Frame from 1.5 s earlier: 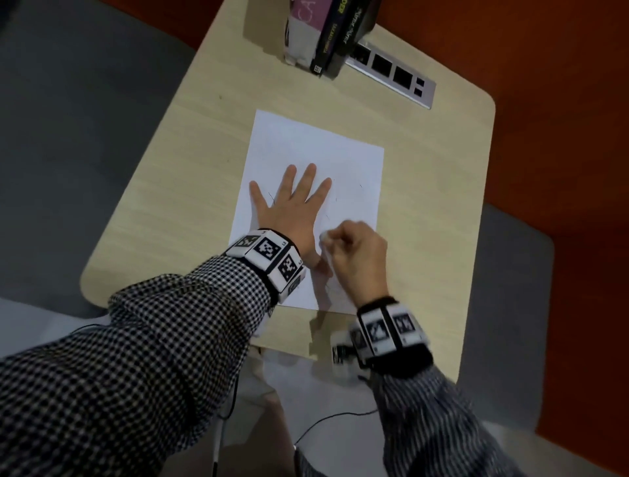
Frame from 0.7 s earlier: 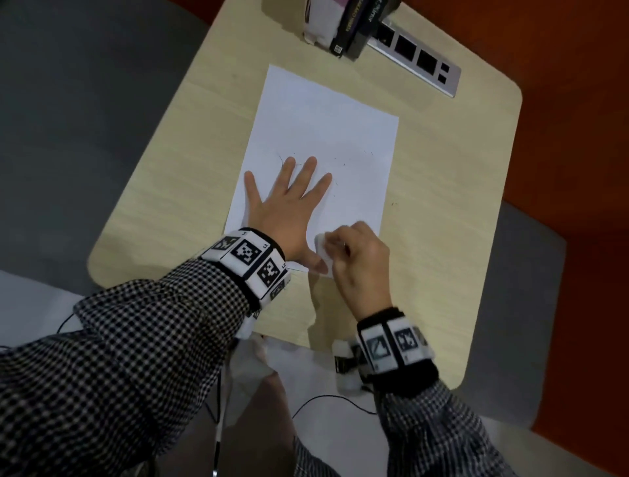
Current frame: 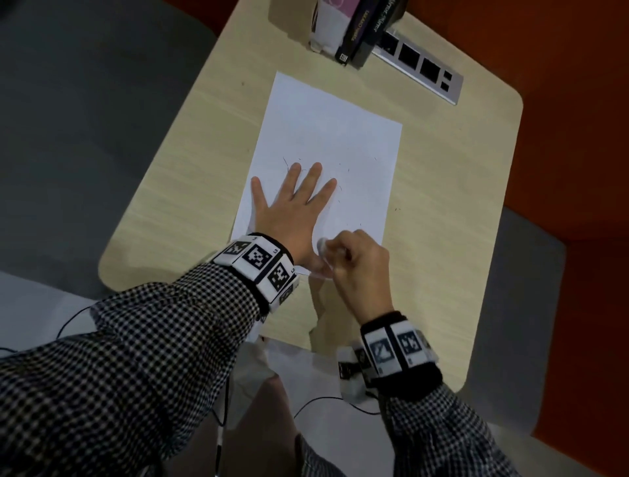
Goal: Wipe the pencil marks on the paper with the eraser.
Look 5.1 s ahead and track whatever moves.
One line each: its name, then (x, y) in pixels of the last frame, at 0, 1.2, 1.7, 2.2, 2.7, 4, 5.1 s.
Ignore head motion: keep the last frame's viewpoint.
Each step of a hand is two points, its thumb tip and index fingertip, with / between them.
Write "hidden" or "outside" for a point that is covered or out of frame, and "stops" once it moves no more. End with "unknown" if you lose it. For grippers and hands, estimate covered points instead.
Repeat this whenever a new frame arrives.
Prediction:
small white eraser: (322, 247) (313, 224) (313, 230) (323, 262) (332, 261) (350, 243) (357, 227)
left hand: (333, 271)/(331, 177) (321, 270)/(323, 178) (321, 270)/(323, 177) (323, 273)/(323, 178) (327, 273)/(334, 181) (353, 277)/(354, 183) (356, 276)/(364, 191)
right hand: (327, 249)/(334, 262) (321, 227)/(316, 231) (322, 233)/(320, 239) (330, 269)/(329, 275) (339, 266)/(337, 267) (354, 242)/(351, 244) (365, 230)/(363, 234)

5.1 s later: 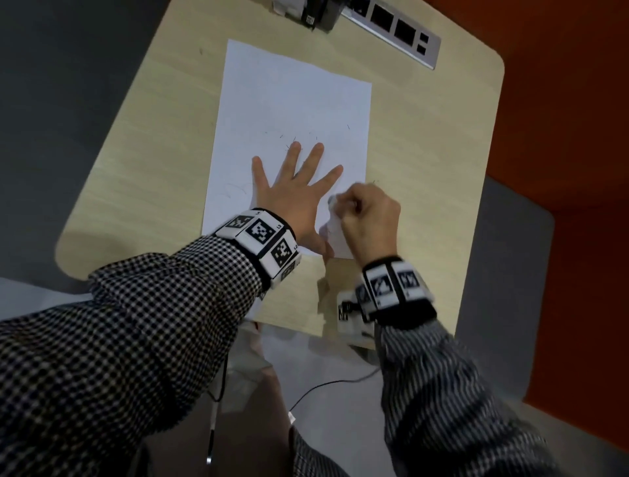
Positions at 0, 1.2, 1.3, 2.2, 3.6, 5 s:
small white eraser: (333, 202) (333, 212) (332, 243) (342, 202) (338, 210) (317, 210)
left hand: (335, 252)/(339, 163) (336, 252)/(339, 163) (335, 253)/(338, 163) (335, 252)/(339, 163) (343, 254)/(342, 162) (319, 254)/(316, 161)
right hand: (342, 203)/(340, 208) (341, 210)/(343, 220) (339, 246)/(340, 255) (354, 206)/(347, 209) (346, 207)/(347, 218) (326, 209)/(324, 215)

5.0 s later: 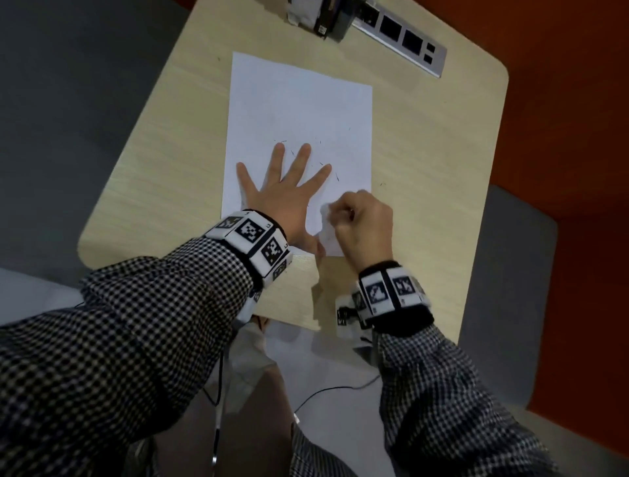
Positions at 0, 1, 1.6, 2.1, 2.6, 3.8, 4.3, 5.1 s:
small white eraser: (326, 210) (328, 220) (327, 234) (331, 232) (332, 237) (334, 233) (332, 231) (276, 224)
white sheet of paper: (299, 157) (300, 159) (301, 158) (302, 159) (302, 160) (304, 162) (305, 165) (309, 167)
left hand: (328, 253)/(326, 163) (326, 255)/(328, 166) (326, 255)/(329, 165) (327, 255)/(329, 167) (326, 257)/(329, 168) (325, 259)/(331, 170) (323, 260)/(332, 172) (261, 238)/(265, 149)
right hand: (335, 209)/(333, 216) (335, 221)/(333, 222) (333, 233)/(332, 236) (336, 231)/(338, 236) (335, 234)/(338, 239) (341, 231)/(341, 236) (337, 229)/(335, 232) (278, 224)/(288, 235)

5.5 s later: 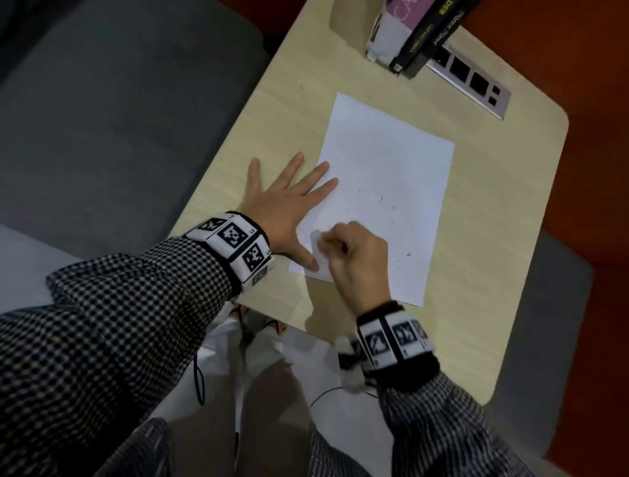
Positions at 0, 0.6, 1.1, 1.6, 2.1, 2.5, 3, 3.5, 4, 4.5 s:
small white eraser: (317, 239) (316, 215) (306, 248) (306, 224) (310, 236) (311, 249) (315, 256) (335, 217) (328, 247) (331, 221)
left hand: (320, 269)/(335, 177) (319, 271)/(335, 178) (311, 267)/(335, 179) (313, 275)/(334, 178) (313, 280)/(336, 179) (312, 280)/(335, 180) (311, 279)/(334, 179) (319, 286)/(342, 187) stops
right hand: (323, 235)/(330, 250) (325, 216)/(323, 221) (310, 252)/(315, 265) (313, 224)/(305, 223) (317, 237)/(319, 247) (316, 248)/(320, 261) (319, 258)/(321, 264) (342, 216)/(337, 219) (337, 248)/(338, 258) (338, 223)/(336, 228)

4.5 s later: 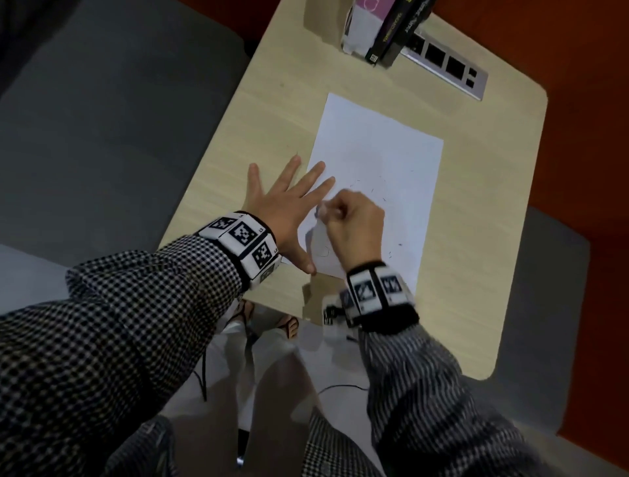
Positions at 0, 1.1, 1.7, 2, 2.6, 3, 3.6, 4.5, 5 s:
small white eraser: (321, 210) (339, 206) (334, 238) (320, 228) (316, 222) (323, 238) (313, 235) (322, 218) (343, 248)
left hand: (316, 274)/(331, 176) (332, 267)/(333, 172) (331, 252)/(328, 178) (333, 259)/(328, 178) (332, 262)/(327, 178) (331, 260)/(327, 177) (323, 255)/(327, 177) (332, 262)/(328, 177) (348, 261)/(335, 176)
right hand: (328, 212)/(327, 216) (352, 212)/(348, 216) (340, 241)/(346, 252) (325, 224)/(333, 237) (324, 221)/(327, 229) (328, 238)/(334, 250) (319, 235)/(322, 244) (329, 219)/(326, 219) (351, 254)/(352, 262)

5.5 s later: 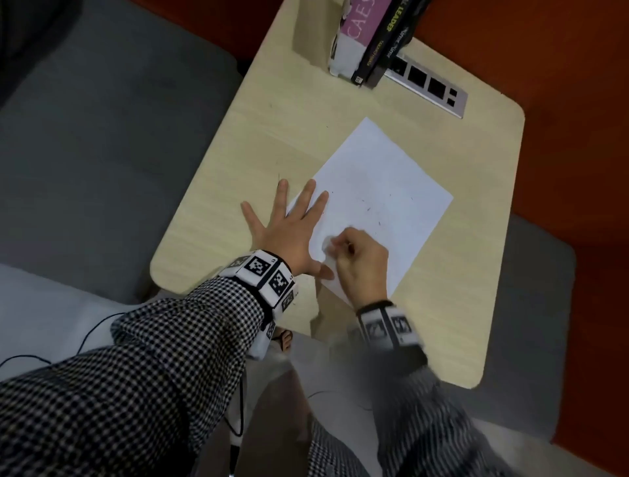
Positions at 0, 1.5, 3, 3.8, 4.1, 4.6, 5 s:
small white eraser: (329, 245) (317, 230) (332, 218) (334, 253) (339, 220) (339, 248) (340, 255)
left hand: (336, 273)/(324, 191) (318, 260)/(325, 190) (337, 275)/(325, 190) (337, 269)/(334, 189) (348, 277)/(340, 193) stops
right hand: (335, 249)/(337, 256) (322, 231)/(318, 233) (337, 217)/(336, 220) (343, 255)/(342, 261) (341, 220)/(340, 222) (342, 247)/(347, 256) (342, 254)/(346, 262)

